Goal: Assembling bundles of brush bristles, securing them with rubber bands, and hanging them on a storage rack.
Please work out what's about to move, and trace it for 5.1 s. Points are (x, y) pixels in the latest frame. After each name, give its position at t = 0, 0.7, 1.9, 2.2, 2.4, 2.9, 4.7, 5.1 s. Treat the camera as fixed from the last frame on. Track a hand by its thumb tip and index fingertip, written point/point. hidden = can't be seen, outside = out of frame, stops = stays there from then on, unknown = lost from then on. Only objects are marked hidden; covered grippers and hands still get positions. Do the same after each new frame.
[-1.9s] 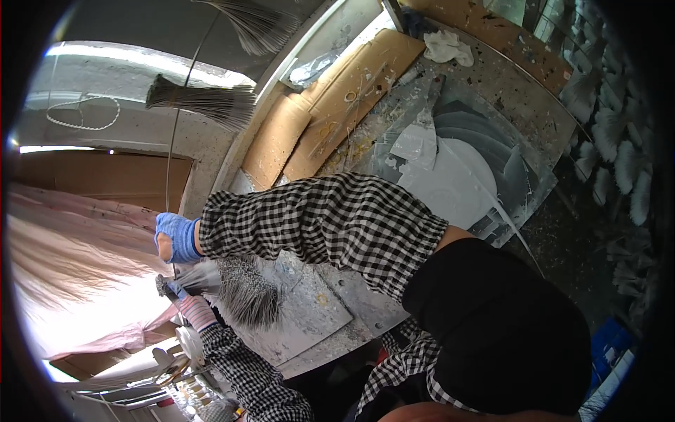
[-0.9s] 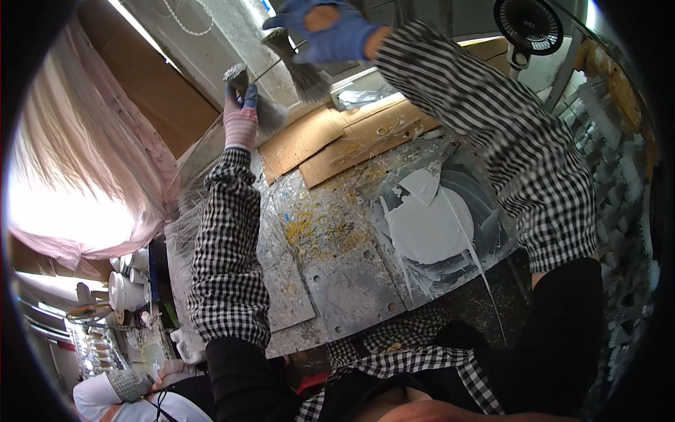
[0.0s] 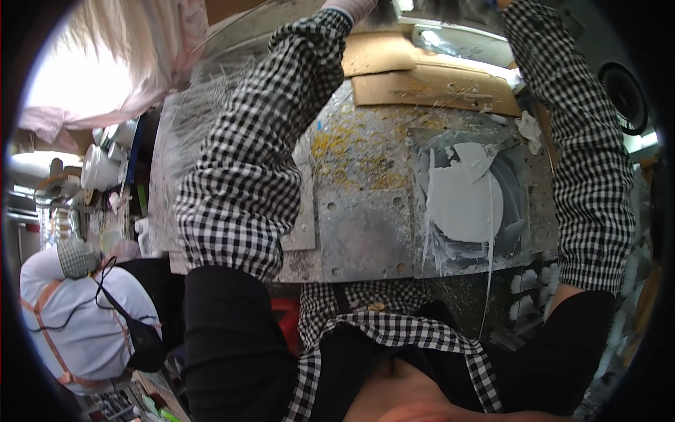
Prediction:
banded grey bristle bundle: (386, 11) (368, 16) hidden hidden hidden hidden hidden hidden
grey bristle bundle: hidden hidden (253, 216) (251, 213) (256, 219) (260, 235) hidden hidden
left hand: outside (253, 201)/(232, 162) (252, 231)/(244, 208) (248, 224)/(236, 194) (248, 229)/(243, 208) (256, 245)/(251, 217) (398, 266)/(392, 230) (384, 268)/(373, 234)
right hand: outside (282, 179)/(274, 166) (228, 152)/(220, 145) (216, 177)/(212, 172) (227, 199)/(223, 196) (248, 195)/(239, 192) (325, 284)/(326, 239) (306, 310)/(269, 252)

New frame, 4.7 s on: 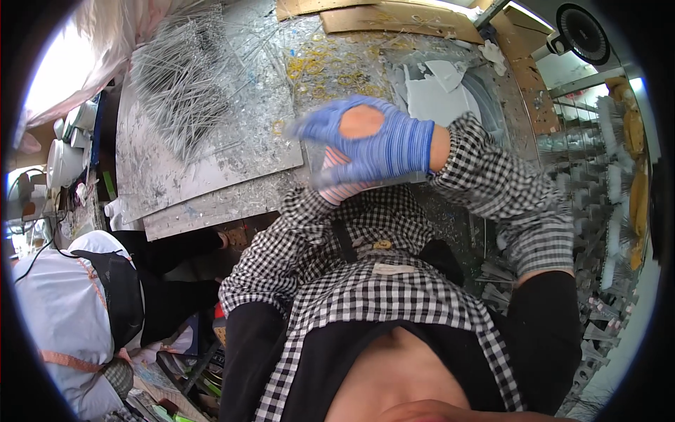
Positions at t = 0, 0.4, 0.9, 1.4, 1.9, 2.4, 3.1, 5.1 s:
grey bristle bundle: hidden hidden (354, 144) (359, 191) (346, 192) (346, 193) (347, 197) (373, 187)
left hand: (398, 155)/(384, 119) (386, 151)/(367, 118) (362, 174)/(355, 135) (349, 181)/(353, 147) (349, 229)/(351, 216) (333, 232)/(329, 225) (363, 222)/(356, 213) (410, 233)/(416, 161)
right hand: (322, 183)/(315, 138) (310, 195)/(262, 115) (345, 185)/(344, 136) (353, 172)/(346, 140) (362, 234)/(356, 227) (384, 227)/(380, 226) (351, 236)/(344, 216) (361, 230)/(338, 181)

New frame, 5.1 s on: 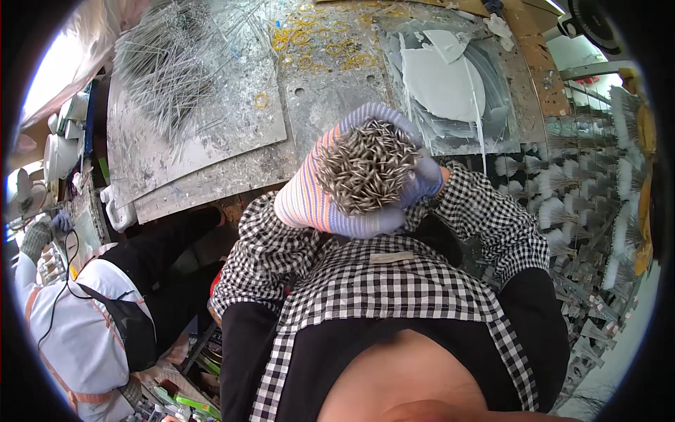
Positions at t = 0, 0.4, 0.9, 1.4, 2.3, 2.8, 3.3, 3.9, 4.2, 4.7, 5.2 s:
grey bristle bundle: (366, 167) (350, 163) (344, 97) (339, 101) (334, 106) (350, 183) (354, 161) (358, 158) (351, 166) (348, 178) (351, 162)
left hand: (403, 224)/(414, 141) (392, 176)/(372, 109) (374, 120)/(359, 86) (324, 151)/(326, 122) (361, 119)/(348, 97) (319, 167)/(344, 142) (319, 188)/(286, 159) (379, 194)/(378, 169) (372, 208)/(372, 183) (363, 224)/(355, 190) (371, 192)/(372, 173)
right hand: (355, 211)/(329, 158) (374, 202)/(334, 118) (271, 111)/outside (266, 206)/(202, 151) (332, 153)/(332, 92) (358, 203)/(364, 149) (362, 205)/(358, 204) (360, 218)/(350, 201) (362, 220)/(356, 210) (359, 222)/(348, 200) (359, 212)/(346, 212)

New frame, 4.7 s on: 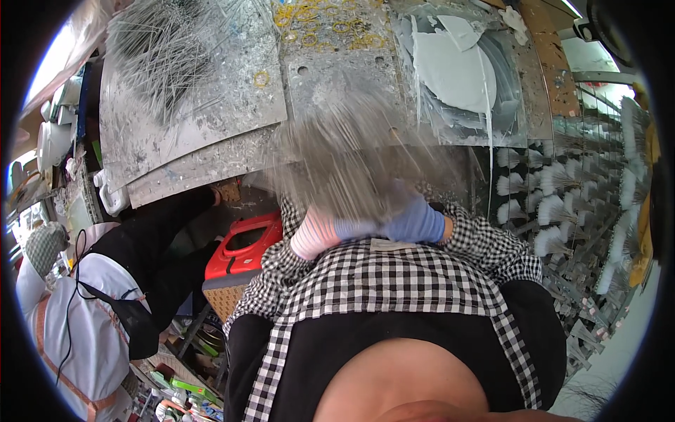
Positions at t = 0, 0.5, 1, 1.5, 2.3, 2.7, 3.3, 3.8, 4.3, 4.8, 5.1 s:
grey bristle bundle: (350, 164) (353, 147) (351, 164) (363, 196) (337, 114) (329, 91) (335, 126) (366, 195) (346, 111) (342, 85) (354, 108)
left hand: (364, 212)/(357, 177) (374, 179)/(375, 159) (353, 181)/(362, 140) (400, 211)/(413, 141) (371, 124)/(356, 95) (375, 101)/(359, 74) (367, 159)/(363, 123) (383, 270)/(423, 133) (389, 129)/(369, 58) (376, 87)/(341, 33) (385, 98)/(371, 84)
right hand: (360, 210)/(349, 187) (361, 201)/(347, 199) (362, 219)/(358, 215) (376, 181)/(348, 102) (258, 201)/(200, 148) (344, 142)/(329, 64) (343, 169)/(350, 117) (370, 246)/(339, 202) (376, 146)/(370, 68) (332, 118)/(336, 77) (332, 119)/(337, 86)

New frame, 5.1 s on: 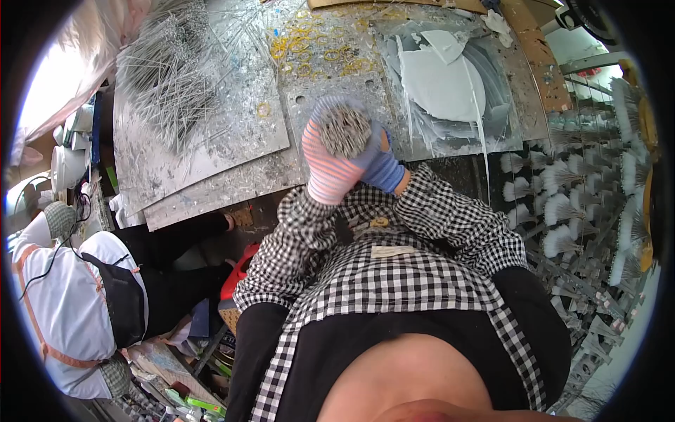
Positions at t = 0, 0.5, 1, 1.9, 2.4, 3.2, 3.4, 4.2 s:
grey bristle bundle: (345, 131) (357, 149) (352, 117) hidden hidden hidden hidden hidden
left hand: (370, 119)/(357, 107) (399, 165)/(389, 127) (386, 116)/(368, 98) (367, 130)/(384, 108) (371, 122)/(389, 108) (471, 80)/(475, 74) (478, 79)/(481, 70) (466, 84)/(471, 73)
right hand: (327, 142)/(330, 111) (351, 195)/(333, 146) (328, 133)/(329, 107) (337, 142)/(327, 106) (320, 132)/(316, 103) (423, 105)/(434, 71) (422, 109)/(434, 76) (419, 115)/(431, 82)

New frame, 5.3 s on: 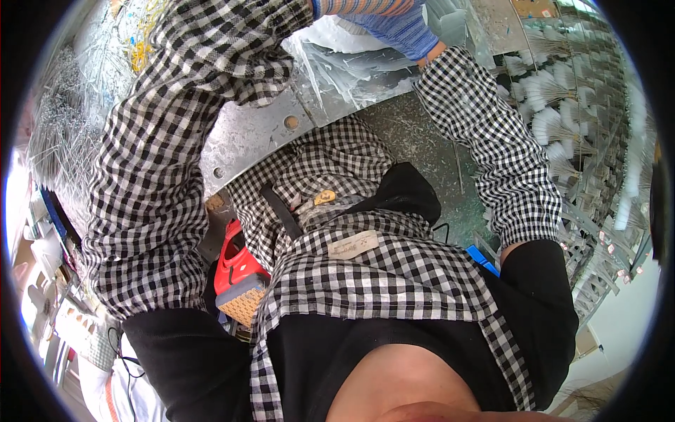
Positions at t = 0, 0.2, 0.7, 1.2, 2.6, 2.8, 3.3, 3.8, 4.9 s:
grey bristle bundle: hidden hidden hidden (303, 52) (104, 125) (133, 125) (187, 141) (212, 190) (232, 227)
yellow rubber band: hidden hidden hidden hidden hidden (183, 4) (182, 140) (191, 185) hidden
left hand: outside outside outside (316, 49)/outside (143, 108)/(138, 104) (181, 100)/(177, 83) (241, 132)/(221, 94) (253, 153)/(243, 117) (217, 233)/(226, 213)
right hand: (352, 46)/(360, 3) (350, 41)/outside (347, 21)/outside (260, 79)/(234, 4) (141, 157)/(144, 180) (174, 79)/(140, 35) (176, 55)/(165, 43) (154, 191)/(122, 157) (233, 170)/(229, 159)

